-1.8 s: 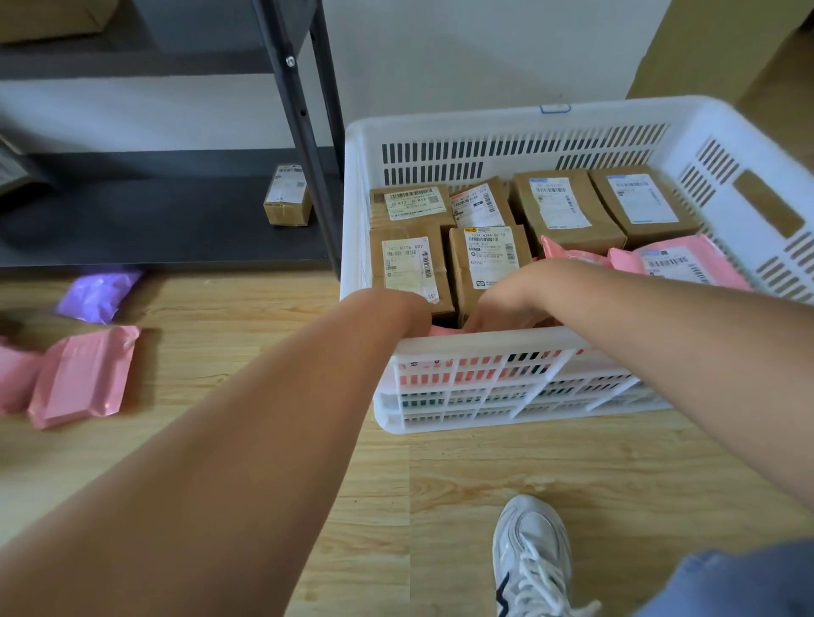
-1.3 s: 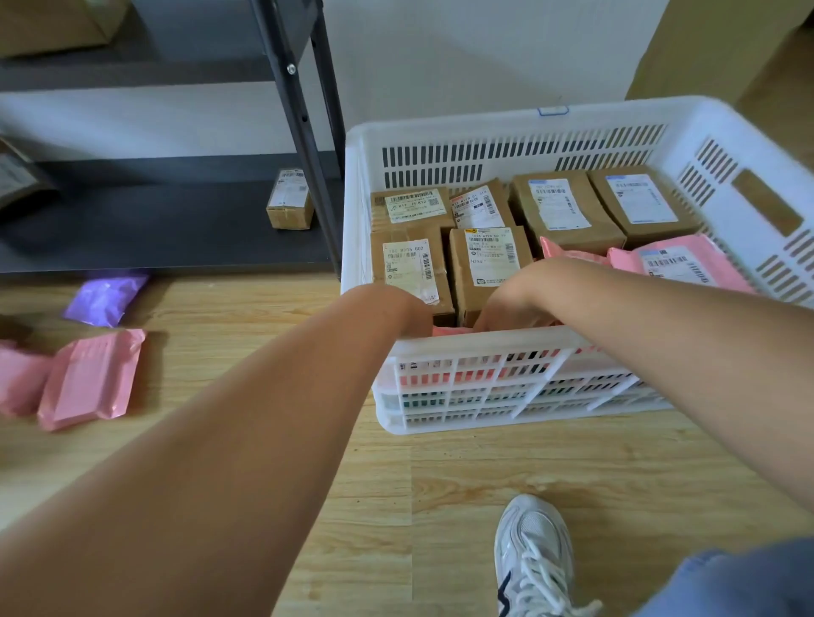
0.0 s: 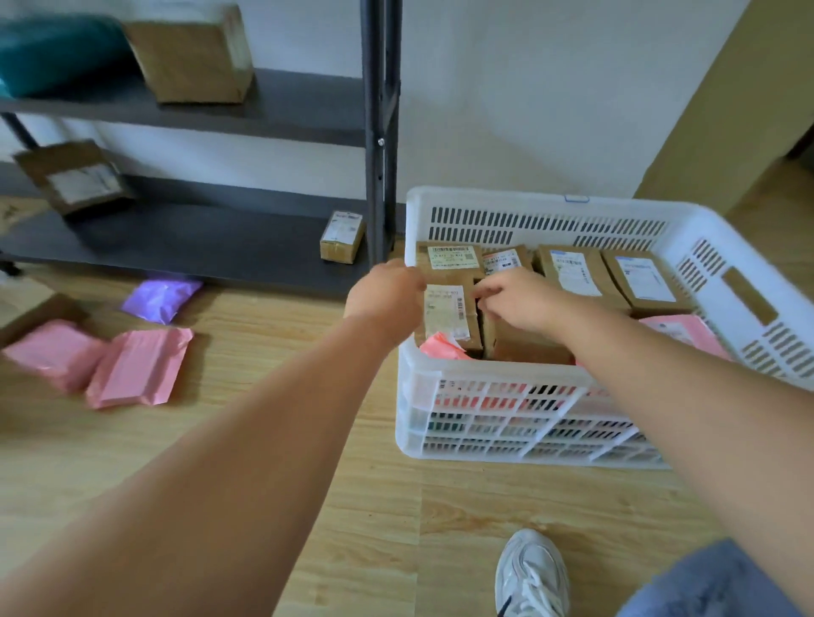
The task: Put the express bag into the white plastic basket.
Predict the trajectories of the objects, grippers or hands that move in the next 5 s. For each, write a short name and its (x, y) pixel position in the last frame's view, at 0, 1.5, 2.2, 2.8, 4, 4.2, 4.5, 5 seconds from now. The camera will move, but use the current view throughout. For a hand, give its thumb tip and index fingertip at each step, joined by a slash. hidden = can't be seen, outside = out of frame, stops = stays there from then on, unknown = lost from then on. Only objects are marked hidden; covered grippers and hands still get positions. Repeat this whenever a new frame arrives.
flat pink express bag: (140, 366) (122, 364) (170, 353) (191, 308) (426, 225) (486, 198) (590, 224) (619, 313)
left hand: (397, 297)/(423, 282) (85, 414)/(92, 380) (134, 368)/(145, 345) (146, 267)/(136, 257) (385, 213)/(348, 206) (443, 232)/(430, 230) (515, 263)/(510, 259) (572, 301)/(573, 291)
right hand: (490, 300)/(467, 293) (142, 395)/(145, 378) (190, 354)/(181, 352) (221, 264)/(215, 265) (478, 219)/(475, 218) (531, 200)/(524, 198) (646, 219)/(628, 208) (660, 297)/(644, 293)

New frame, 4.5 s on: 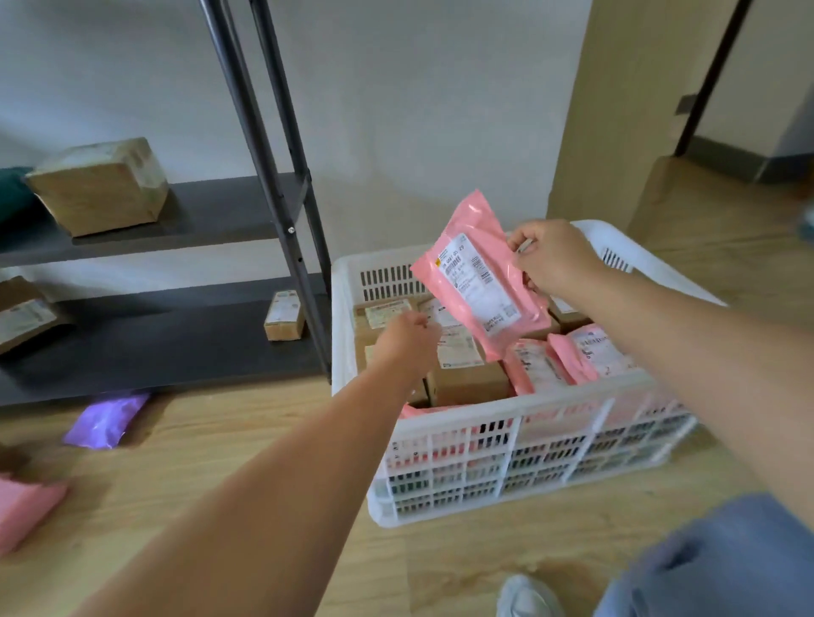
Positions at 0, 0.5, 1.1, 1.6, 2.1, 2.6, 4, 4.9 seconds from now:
flat pink express bag: (481, 277) (543, 343) (545, 369) (539, 379) (539, 371) stops
thick pink express bag: (23, 509) (23, 509) (23, 509) (23, 509) (23, 509) (23, 509) (35, 499) outside
left hand: (430, 322)/(429, 317) (500, 340)/(502, 329) (520, 384)/(538, 358) (520, 388)/(533, 373) (441, 341)/(451, 320) (160, 431)/(168, 396) outside outside
right hand: (529, 262)/(507, 258) (577, 319)/(565, 317) (559, 377)/(563, 358) (566, 405)/(547, 372) (518, 313)/(497, 317) (262, 373)/(238, 362) (44, 496)/(43, 479) outside

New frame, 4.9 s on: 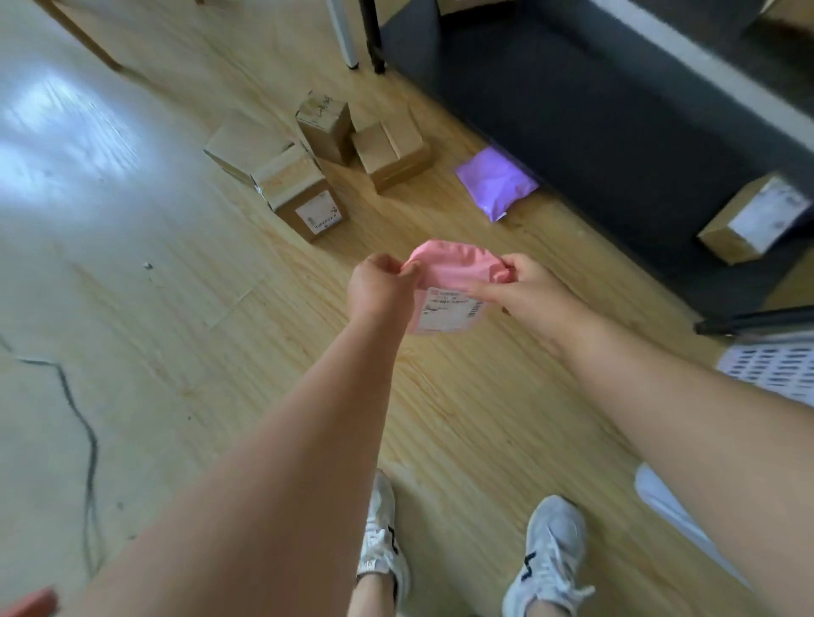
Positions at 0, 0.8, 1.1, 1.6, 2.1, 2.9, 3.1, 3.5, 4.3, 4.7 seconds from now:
thick pink express bag: (452, 285) (676, 379) outside outside outside outside outside outside outside outside
left hand: (416, 262)/(410, 278) (711, 380)/(719, 355) outside outside outside outside outside outside outside outside
right hand: (459, 289)/(475, 271) outside outside outside outside outside outside outside outside outside

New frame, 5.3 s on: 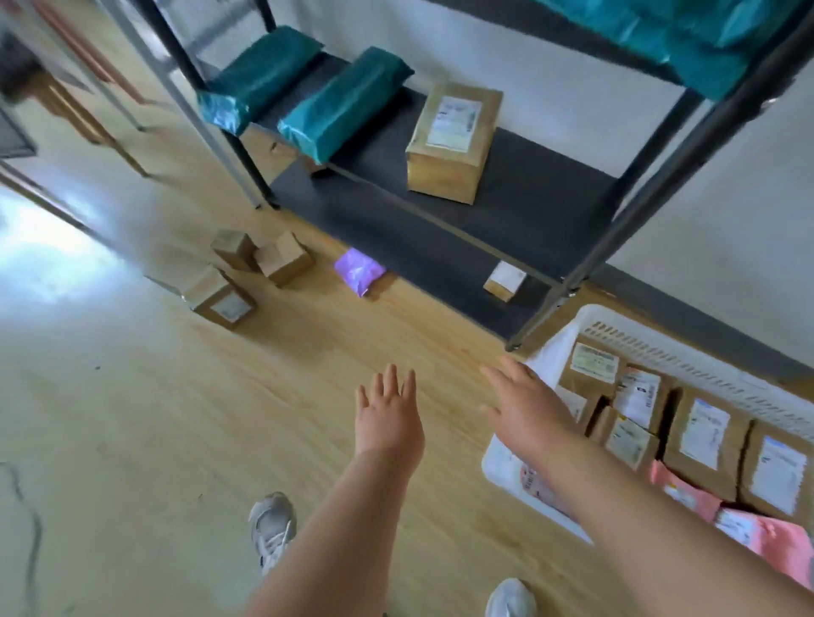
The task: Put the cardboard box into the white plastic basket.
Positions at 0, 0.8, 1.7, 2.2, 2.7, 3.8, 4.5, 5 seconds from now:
cardboard box with blue-marked label: (219, 298) (219, 298) (221, 295) (223, 275) (304, 286) (542, 469) (622, 406) (598, 360)
left hand: (405, 409)/(408, 359) (109, 321)/(106, 298) (186, 313)/(188, 306) (171, 242)/(171, 239) (262, 252)/(262, 248) (492, 454)/(580, 415) (621, 426)/(573, 406) (560, 378)/(562, 362)
right hand: (488, 398)/(485, 360) (163, 296)/(174, 269) (219, 288)/(222, 280) (204, 251)/(209, 245) (269, 255)/(308, 240) (525, 528)/(577, 462) (637, 449)/(633, 457) (613, 396)/(620, 395)

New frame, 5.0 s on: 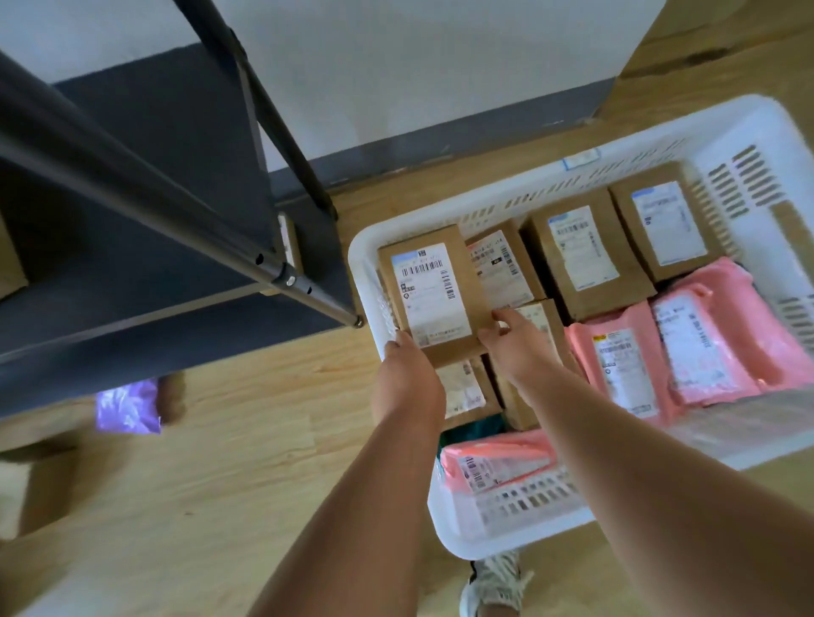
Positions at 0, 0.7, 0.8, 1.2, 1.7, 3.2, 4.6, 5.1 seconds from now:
left hand: (411, 366)/(401, 335) (407, 356)/(405, 298) (410, 349)/(408, 293) (403, 379)/(409, 316) (396, 474)/(411, 393) outside outside unknown
right hand: (483, 324)/(490, 306) (471, 323)/(473, 307) (469, 321)/(475, 299) (515, 371)/(520, 343) (519, 501)/(519, 464) outside outside unknown

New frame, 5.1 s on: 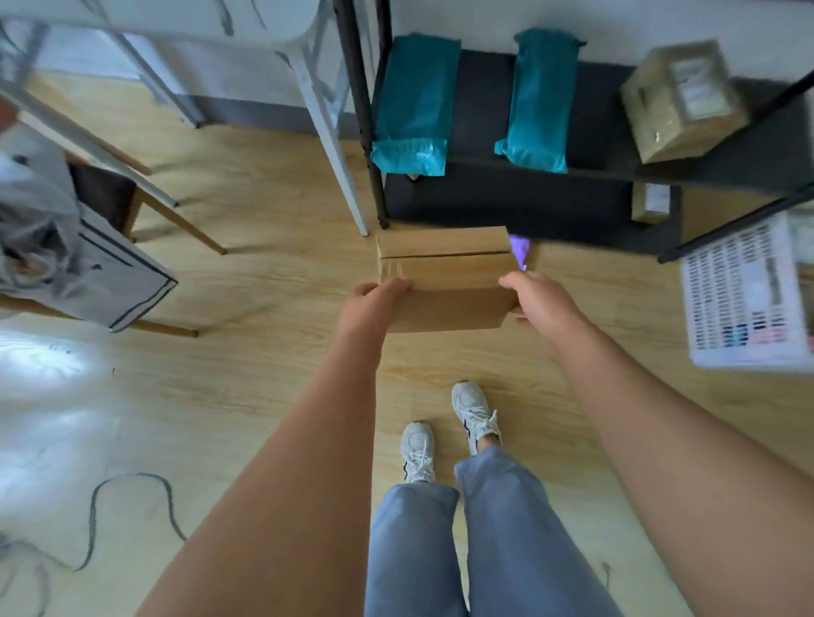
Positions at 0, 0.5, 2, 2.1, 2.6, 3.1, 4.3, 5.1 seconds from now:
cardboard box with red-marked label: (446, 279) (670, 295) outside outside outside outside outside outside
left hand: (408, 278)/(388, 291) (570, 320)/(548, 272) outside outside outside outside outside outside
right hand: (498, 278)/(496, 283) (797, 283)/(707, 320) outside outside outside outside outside outside

